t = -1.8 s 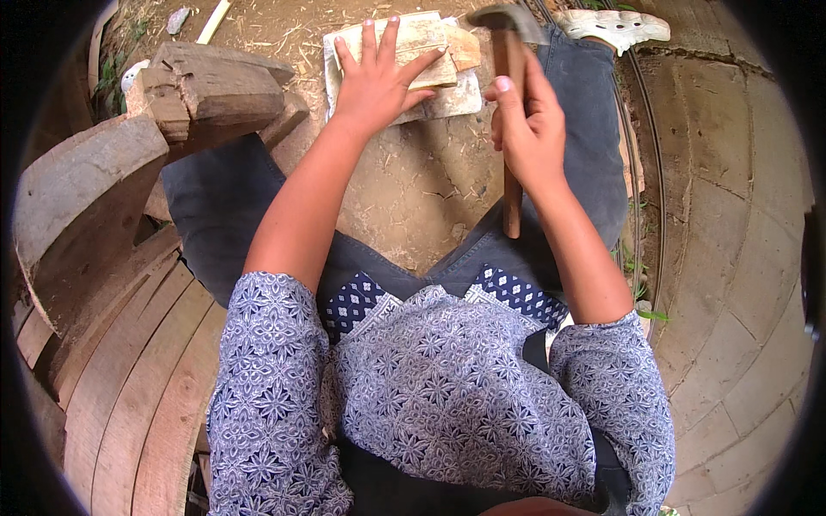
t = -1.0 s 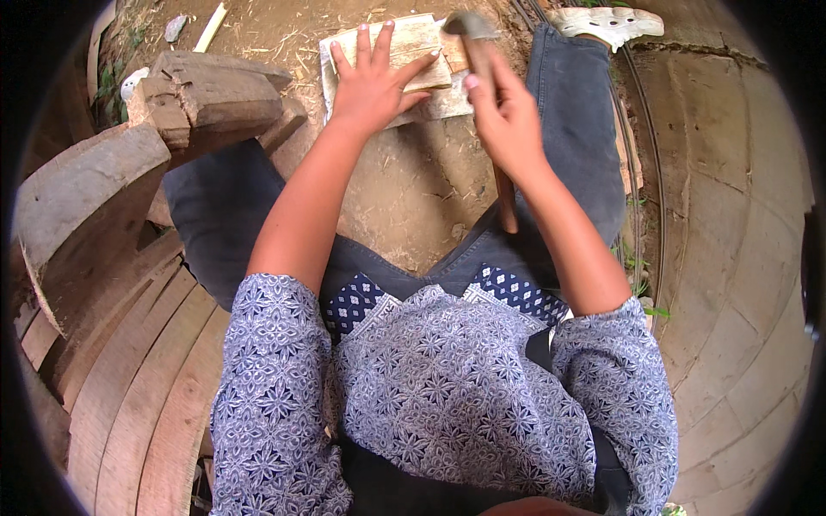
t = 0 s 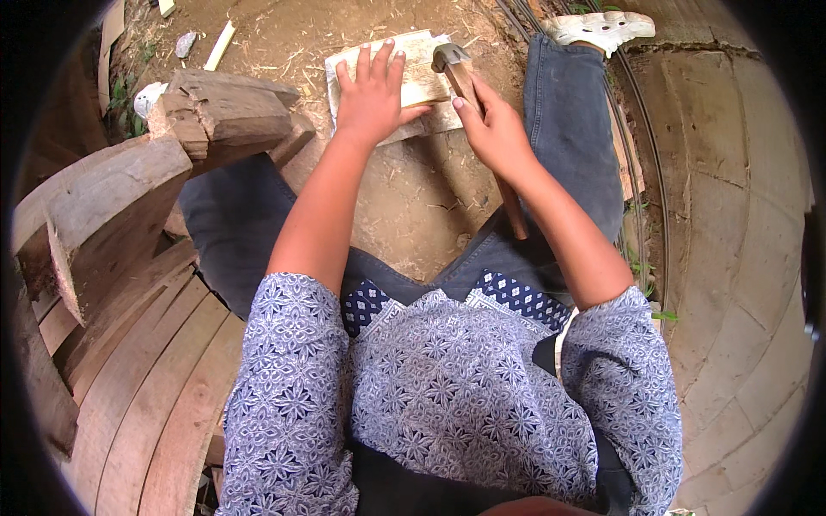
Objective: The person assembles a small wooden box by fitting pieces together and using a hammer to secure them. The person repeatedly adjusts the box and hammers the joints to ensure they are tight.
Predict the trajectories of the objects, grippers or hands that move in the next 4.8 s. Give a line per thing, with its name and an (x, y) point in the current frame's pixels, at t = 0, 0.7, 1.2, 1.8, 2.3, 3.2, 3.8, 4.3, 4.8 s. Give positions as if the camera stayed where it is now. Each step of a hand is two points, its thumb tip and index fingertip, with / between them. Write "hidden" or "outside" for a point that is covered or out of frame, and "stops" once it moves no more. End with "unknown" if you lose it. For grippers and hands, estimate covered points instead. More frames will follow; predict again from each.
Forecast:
claw hammer with wooden handle: (469, 98) (464, 91) (510, 69) (480, 62) (475, 99) (488, 63) (487, 65) (452, 81) (470, 92)
right hand: (461, 97)/(470, 65) (451, 83)/(462, 53) (475, 84)/(491, 45) (456, 78)/(466, 52) (462, 97)/(465, 81) (468, 59)/(476, 57) (467, 61)/(471, 56) (435, 83)/(443, 80) (454, 97)/(457, 97)

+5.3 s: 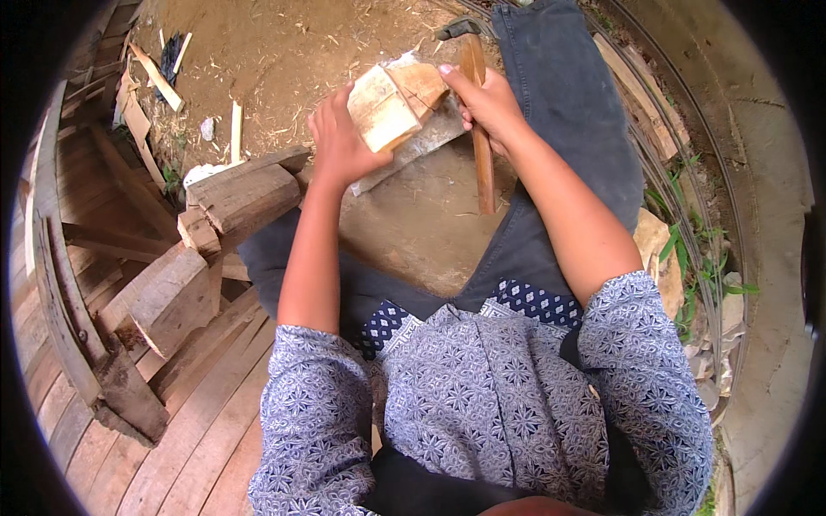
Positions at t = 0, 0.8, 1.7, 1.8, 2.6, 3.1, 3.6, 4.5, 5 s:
claw hammer with wooden handle: (475, 80) (450, 92) (518, 77) (519, 78) (453, 120) (414, 124) (418, 129) (409, 96) (403, 108)
small square wooden box: (382, 110) (380, 146) (370, 174) (371, 174) (367, 150) (368, 148) (370, 145) (366, 148) (364, 150)
orange-brown wood block: (419, 85) (407, 115) (450, 63) (451, 63) (458, 66) stops
left hand: (390, 146)/(352, 85) (399, 181)/(351, 126) (329, 180)/(354, 160) (329, 177)/(355, 159) (368, 147)/(339, 128) (383, 147)/(349, 134) (380, 145)/(346, 133) unknown
right hand: (441, 69)/(453, 82) (415, 106)/(435, 88) (499, 60)/(509, 65) (500, 63)/(512, 68) (435, 121)/(442, 106) (400, 136)/(403, 105) (409, 139)/(415, 114) (389, 119)/(396, 93) (387, 124)/(390, 97)

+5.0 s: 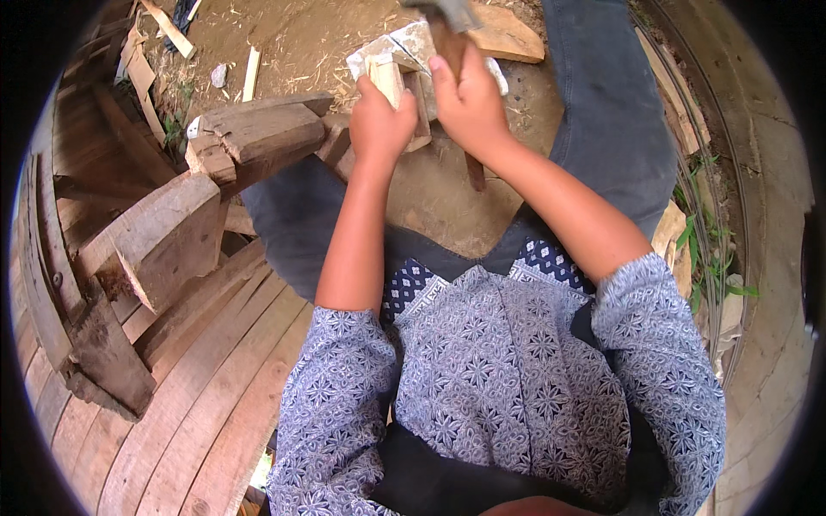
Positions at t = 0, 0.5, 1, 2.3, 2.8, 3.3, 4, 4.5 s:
claw hammer with wooden handle: (452, 58) (445, 79) (468, 80) (486, 97) (472, 69) (431, 31) (433, 40) (421, 40)
small square wooden box: (396, 99) (400, 95) (411, 105) (409, 87) (404, 87) (404, 86) (408, 84) (401, 87)
left hand: (408, 93)/(370, 84) (410, 92)/(372, 85) (392, 97)/(379, 86) (393, 79)/(366, 58) (385, 76)/(358, 55) (442, 91)/(363, 55) stops
right hand: (435, 70)/(438, 46) (439, 79)/(448, 68) (453, 82)/(455, 67) (473, 96)/(480, 75) (453, 69)/(456, 51) (417, 33)/(412, 12) (422, 32)/(400, 16) (413, 37)/(384, 22)

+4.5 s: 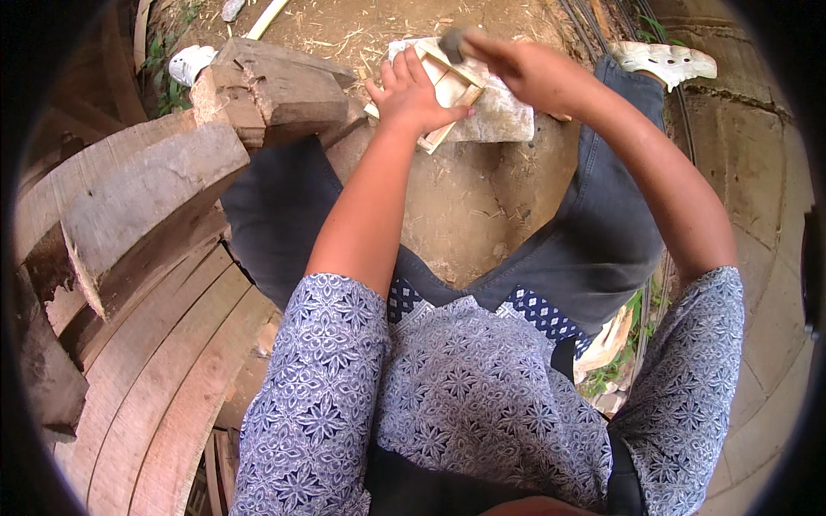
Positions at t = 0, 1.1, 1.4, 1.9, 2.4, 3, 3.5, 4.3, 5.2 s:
claw hammer with wooden handle: (490, 64) (488, 73) (486, 69) (503, 37) (480, 31) (509, 76) (505, 50) (566, 113) (507, 94)
small square wooden box: (429, 93) (428, 92) (428, 92) (429, 93) (430, 92) (432, 93) (429, 93) (451, 111) (432, 108)
right hand: (485, 58)/(464, 29) (485, 74)/(473, 41) (480, 69)/(472, 39) (498, 49)/(495, 9) (480, 46)/(461, 5) (507, 81)/(493, 55) (501, 65)/(488, 26) (548, 94)/(545, 84) (486, 91)/(504, 81)

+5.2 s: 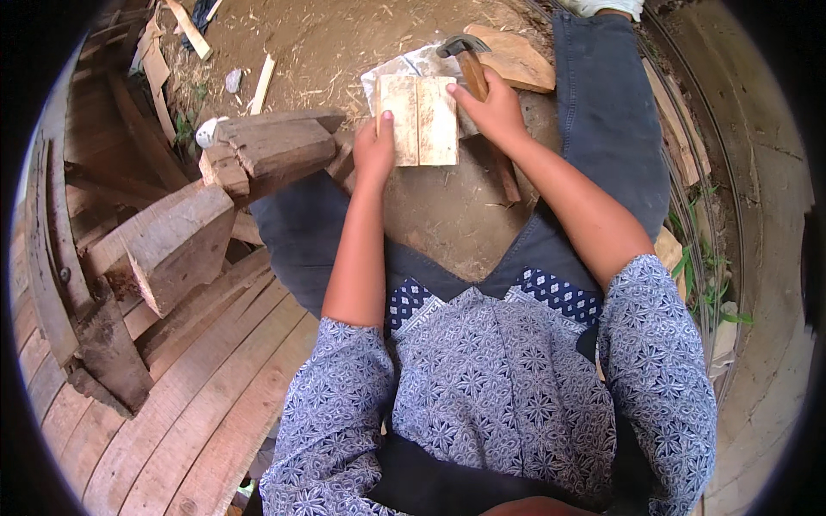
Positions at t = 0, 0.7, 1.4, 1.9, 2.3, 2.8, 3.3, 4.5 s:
claw hammer with wooden handle: (476, 85) (426, 99) (438, 93) (448, 68) (458, 89) (535, 83) (525, 74) (512, 66)
small square wooden box: (417, 120) (418, 118) (422, 114) (427, 115) (423, 110) (409, 115) (377, 152) (384, 171)
orange-brown wood block: (512, 58) (512, 58) (512, 58) (512, 58) (512, 58) (500, 54) (500, 54) (450, 65)
left hand: (390, 113)/(394, 116) (438, 119)/(380, 100) (439, 116)/(382, 98) (437, 116)/(381, 99) (438, 116)/(382, 99) (450, 147)/(387, 106) (299, 208)/(387, 118) (432, 293)/(419, 223)
right hand: (452, 89)/(472, 74) (422, 96)/(419, 71) (425, 92)/(424, 69) (439, 76)/(435, 53) (452, 93)/(451, 72) (510, 68)/(524, 77) (503, 61)/(512, 72) (480, 72)/(508, 60)

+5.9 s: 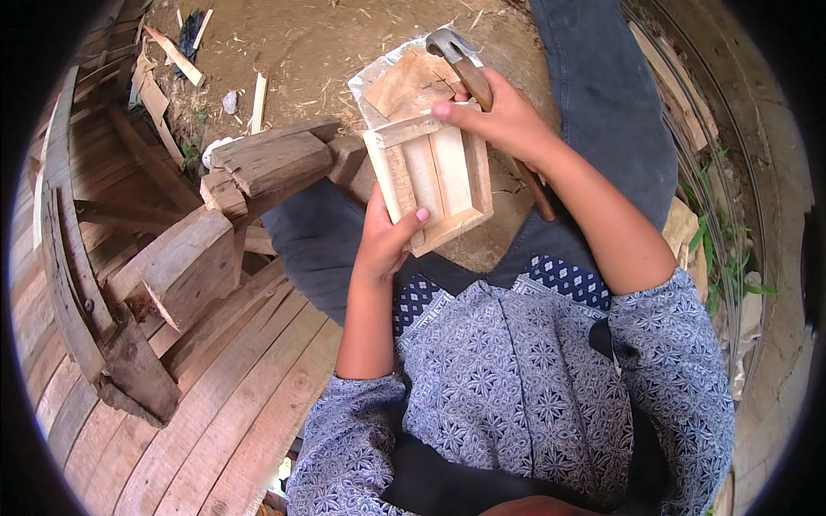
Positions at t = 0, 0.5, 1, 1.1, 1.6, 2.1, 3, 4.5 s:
claw hammer with wooden handle: (480, 90) (485, 88) (470, 107) (460, 113) (451, 108) (447, 114) (487, 80) (512, 83)
small square wooden box: (430, 178) (416, 151) (402, 127) (402, 123) (403, 120) (399, 127) (407, 111) (413, 85)
left hand: (425, 209)/(410, 165) (415, 169)/(394, 137) (416, 132)/(379, 112) (420, 129)/(379, 107) (419, 125)/(382, 103) (407, 129)/(375, 110) (425, 155)/(387, 107) (437, 125)/(375, 98)
right hand: (435, 115)/(458, 85) (457, 86)/(470, 88) (457, 106)/(464, 101) (450, 113)/(456, 104) (442, 105)/(445, 90) (439, 113)/(445, 98) (458, 79)/(470, 74) (483, 71)/(497, 66)

